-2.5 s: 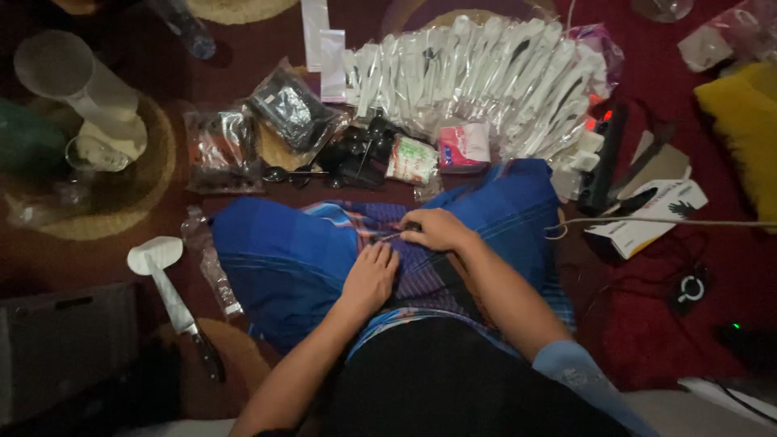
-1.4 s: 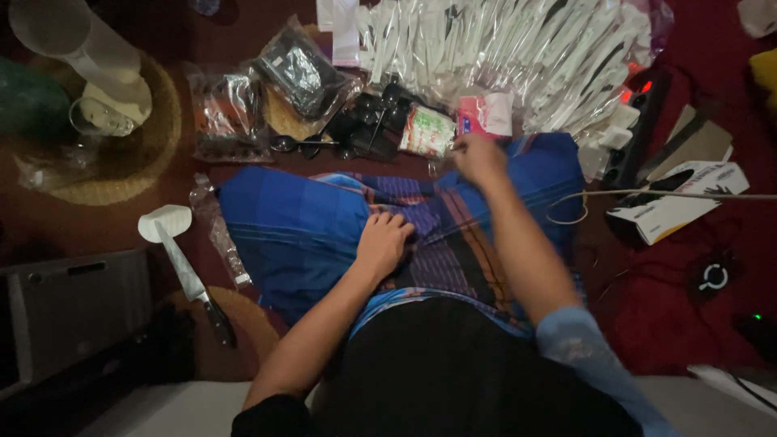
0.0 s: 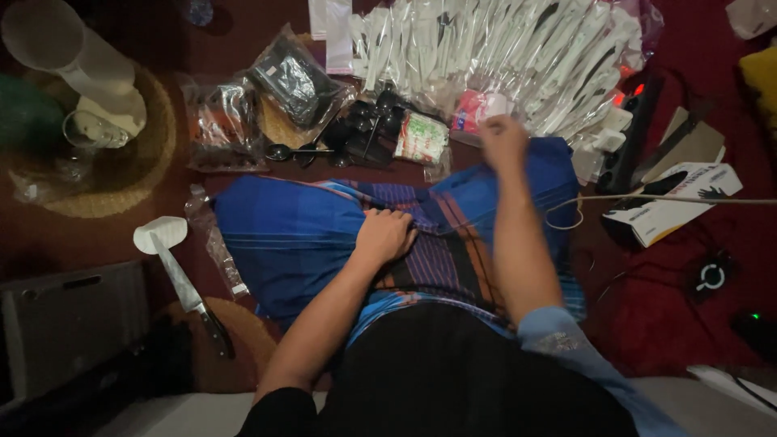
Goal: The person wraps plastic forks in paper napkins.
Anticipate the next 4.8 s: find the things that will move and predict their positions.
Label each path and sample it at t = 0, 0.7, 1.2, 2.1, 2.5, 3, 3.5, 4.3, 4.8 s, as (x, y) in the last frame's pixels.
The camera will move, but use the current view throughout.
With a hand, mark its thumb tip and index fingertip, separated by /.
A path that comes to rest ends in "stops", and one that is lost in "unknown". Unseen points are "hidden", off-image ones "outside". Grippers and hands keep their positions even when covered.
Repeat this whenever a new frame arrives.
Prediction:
white paper napkin: (492, 106) (492, 106) (492, 106) (498, 109) (497, 109) (519, 99) (477, 121) stops
left hand: (413, 232)/(406, 224) (424, 227)/(401, 221) (437, 231)/(420, 217) (373, 142)/(361, 130) (371, 142)/(364, 134) (370, 149)/(364, 148) (396, 175)/(389, 163) (428, 162)/(431, 159) (382, 149)/(378, 137)
right hand: (480, 127)/(486, 124) (418, 173)/(423, 144) (352, 324)/(297, 317) (485, 121)/(504, 120) (498, 127)/(509, 114) (540, 114)/(551, 99) (478, 149)/(485, 123) (490, 155)/(486, 120) (494, 147)/(495, 112)

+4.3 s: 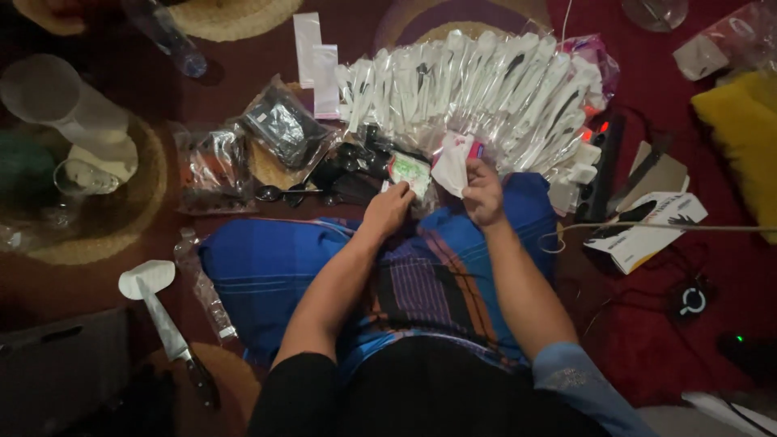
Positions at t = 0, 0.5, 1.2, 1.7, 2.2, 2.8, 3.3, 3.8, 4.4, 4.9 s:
white paper napkin: (452, 165) (449, 164) (435, 164) (411, 195) (402, 197) (406, 200) (416, 187) (418, 183) stops
black plastic fork: hidden (352, 184) (393, 185) (405, 194) (402, 211) (398, 206) (421, 183) stops
left hand: (408, 200)/(411, 197) (362, 190)/(358, 179) (377, 200)/(384, 199) (389, 209)/(389, 202) (406, 228)/(385, 176) (398, 222)/(396, 210) (388, 206)/(386, 201) (391, 202)/(390, 200) (392, 206)/(387, 197) (383, 202)/(380, 195)
right hand: (464, 193)/(459, 161) (467, 186)/(466, 154) (447, 183)/(441, 177) (430, 198)/(420, 190) (414, 213)/(412, 202) (418, 200)/(417, 188) (437, 175)/(440, 175) (436, 174)/(440, 171) (442, 167)/(444, 163) (454, 163)/(457, 161)

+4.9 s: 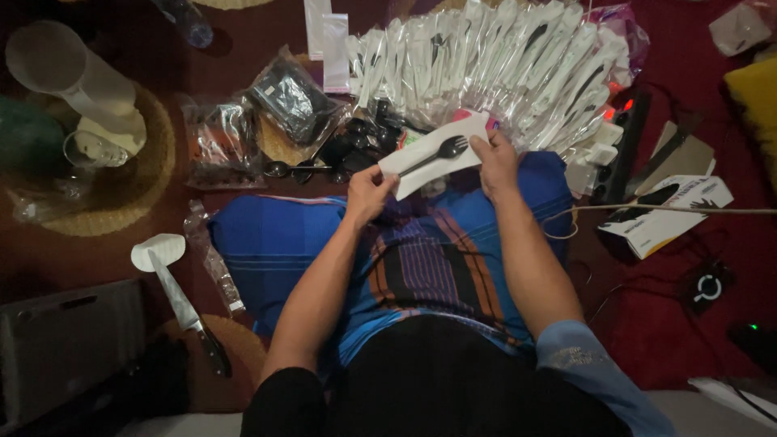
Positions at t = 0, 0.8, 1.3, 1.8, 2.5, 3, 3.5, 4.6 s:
white paper napkin: (435, 155) (424, 156) (425, 161) (428, 162) (410, 172) (407, 184) (417, 182) (414, 189)
black plastic fork: (433, 157) (426, 156) (428, 161) (429, 164) (412, 176) hidden hidden hidden
left hand: (396, 177)/(394, 171) (396, 176)/(396, 173) (400, 180)/(398, 173) (404, 180)/(402, 171) (417, 189)/(403, 152) (408, 183)/(410, 179) (405, 193)/(415, 172) (416, 182)/(418, 169)
right hand: (471, 137)/(475, 136) (460, 143)/(458, 138) (454, 147)/(461, 139) (451, 146)/(450, 145) (423, 170)/(417, 161) (413, 179)/(408, 171) (414, 177)/(417, 176) (414, 183)/(406, 176)

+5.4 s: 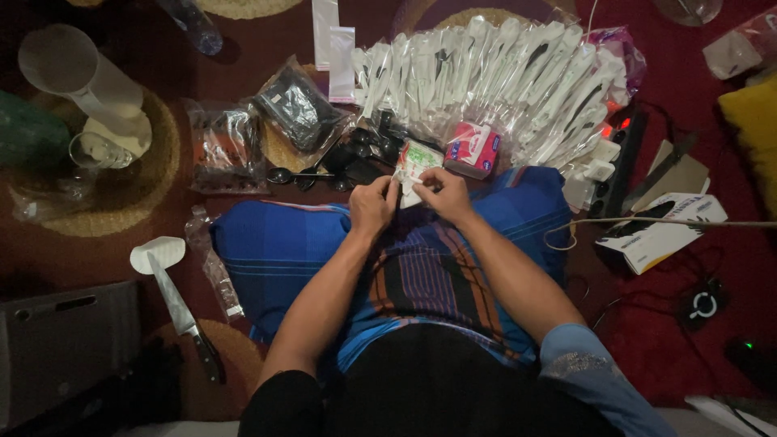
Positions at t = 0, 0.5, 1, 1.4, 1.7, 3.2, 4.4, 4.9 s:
white paper napkin: (407, 189) (404, 189) (414, 183) (412, 185) (427, 176) (436, 171) stops
left hand: (395, 182)/(395, 182) (398, 183)/(398, 180) (408, 190)/(406, 183) (413, 195)/(409, 181) (412, 193)/(411, 187) (417, 198)/(413, 197) (411, 191)/(415, 186) (405, 192)/(409, 189)
right hand: (414, 187)/(419, 179) (412, 188)/(404, 183) (415, 192)/(417, 174) (411, 183)/(410, 177) (430, 168)/(430, 171) (457, 150)/(456, 154) (457, 149)/(458, 152) (451, 154)/(451, 155)

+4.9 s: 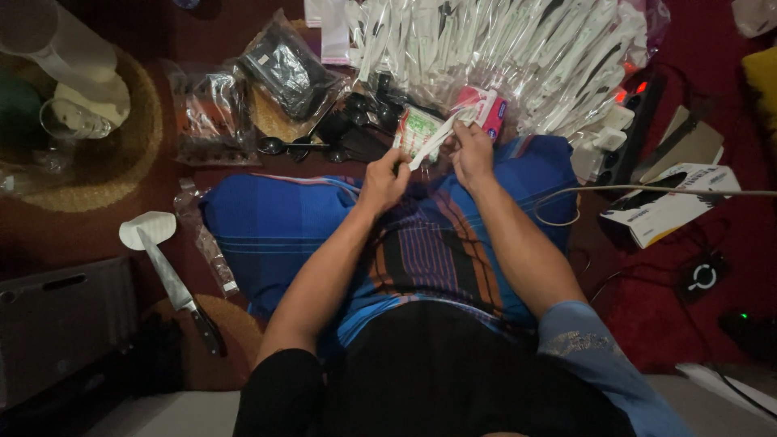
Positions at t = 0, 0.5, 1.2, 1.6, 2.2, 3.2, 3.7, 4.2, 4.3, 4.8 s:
white paper napkin: (435, 141) (437, 137) (438, 136) (425, 120) (401, 104) (262, 39) (246, 65) (258, 65) (264, 64) (272, 60)
black plastic fork: (435, 141) (437, 137) (438, 136) (425, 122) (401, 106) (262, 42) (246, 65) (258, 65) (264, 64) (272, 60)
left hand: (405, 164)/(410, 161) (406, 157)/(407, 160) (413, 163)/(408, 157) (398, 151)/(394, 148) (378, 146)/(375, 144) (261, 101)/(261, 103) (256, 101)/(258, 103) (263, 103)/(265, 104) (265, 104)/(266, 105) (271, 104)/(272, 106)
right hand: (454, 123)/(454, 124) (458, 121)/(457, 124) (459, 121)/(457, 124) (452, 120)/(450, 120) (459, 246)/(456, 239) (484, 141)/(485, 138) (414, 179)/(412, 173) (430, 131)/(430, 129) (435, 126)/(433, 121) (457, 98)/(456, 94)

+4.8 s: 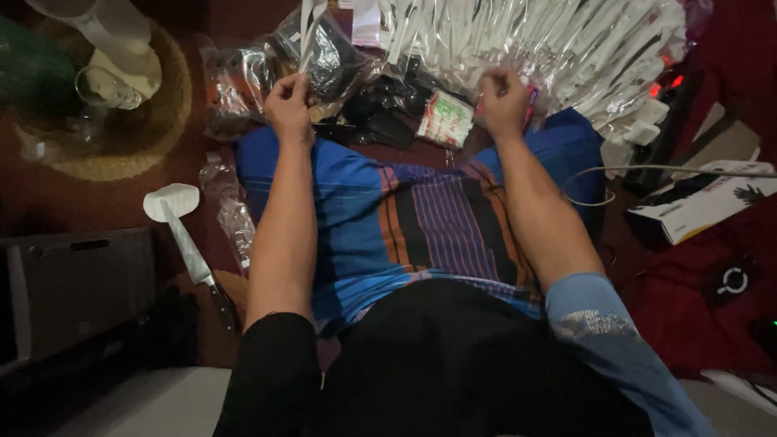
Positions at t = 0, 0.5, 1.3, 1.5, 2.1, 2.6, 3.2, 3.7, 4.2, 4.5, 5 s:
white paper napkin: (308, 30) (321, 27) (325, 34) (328, 35) (338, 33) (324, 26) (394, 58) (370, 54) (369, 53) (377, 49) (382, 56)
black plastic fork: (308, 30) (321, 27) (325, 34) (328, 35) (338, 33) (324, 26) (394, 58) (370, 54) (369, 53) (375, 49) (381, 56)
left hand: (305, 76)/(305, 77) (313, 72)/(312, 76) (318, 72)/(318, 74) (321, 71)/(321, 73) (326, 82)/(325, 85) (319, 81)/(317, 83) (382, 110)/(379, 111) (366, 104)/(363, 105) (366, 103)/(362, 104) (370, 103)/(366, 104) (373, 105)/(368, 107)
right hand: (490, 77)/(490, 72) (603, 72)/(630, 65) (598, 75)/(627, 66) (596, 76)/(628, 66) (491, 100)/(489, 101) (472, 130)/(473, 127) (465, 124)/(466, 120) (472, 122)/(470, 122) (486, 114)/(480, 109) (488, 108)/(484, 101) (485, 107)/(478, 84)

